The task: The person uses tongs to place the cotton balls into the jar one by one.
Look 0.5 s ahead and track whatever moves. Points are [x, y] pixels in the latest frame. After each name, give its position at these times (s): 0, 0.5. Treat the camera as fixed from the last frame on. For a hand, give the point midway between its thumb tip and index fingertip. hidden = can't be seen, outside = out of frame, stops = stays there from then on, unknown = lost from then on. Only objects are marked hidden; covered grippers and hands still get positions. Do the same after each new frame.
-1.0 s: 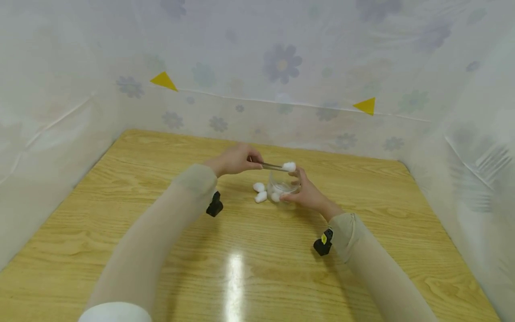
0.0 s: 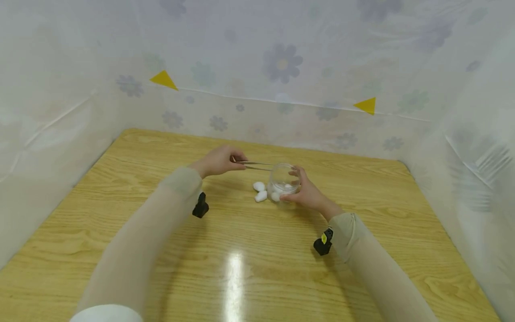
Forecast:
metal tweezers: [251, 165] [240, 168]
left hand: [249, 167] [238, 171]

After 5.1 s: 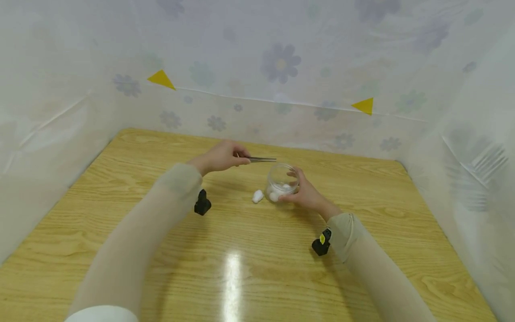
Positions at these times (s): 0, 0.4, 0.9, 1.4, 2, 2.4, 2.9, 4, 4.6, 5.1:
metal tweezers: [257, 159] [249, 162] [240, 176] [240, 189] [242, 189] [239, 186] [236, 174] [250, 157] [261, 160] [265, 162]
white cotton ball: [257, 196] [257, 196] [257, 196] [257, 196] [258, 196] [257, 193] [254, 177] [271, 158] [281, 164] [284, 166]
left hand: [253, 161] [246, 164] [237, 179] [236, 190] [238, 191] [236, 188] [232, 176] [245, 159] [257, 162] [259, 164]

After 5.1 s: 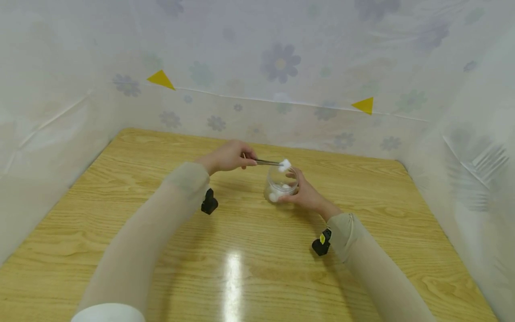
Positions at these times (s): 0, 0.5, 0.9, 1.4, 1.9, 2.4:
metal tweezers: [265, 162] [264, 163] [257, 163] [242, 169] [245, 178] [246, 182]
white cotton ball: [284, 165] [273, 182] stops
left hand: [259, 164] [259, 166] [254, 166] [246, 174] [245, 182] [246, 186]

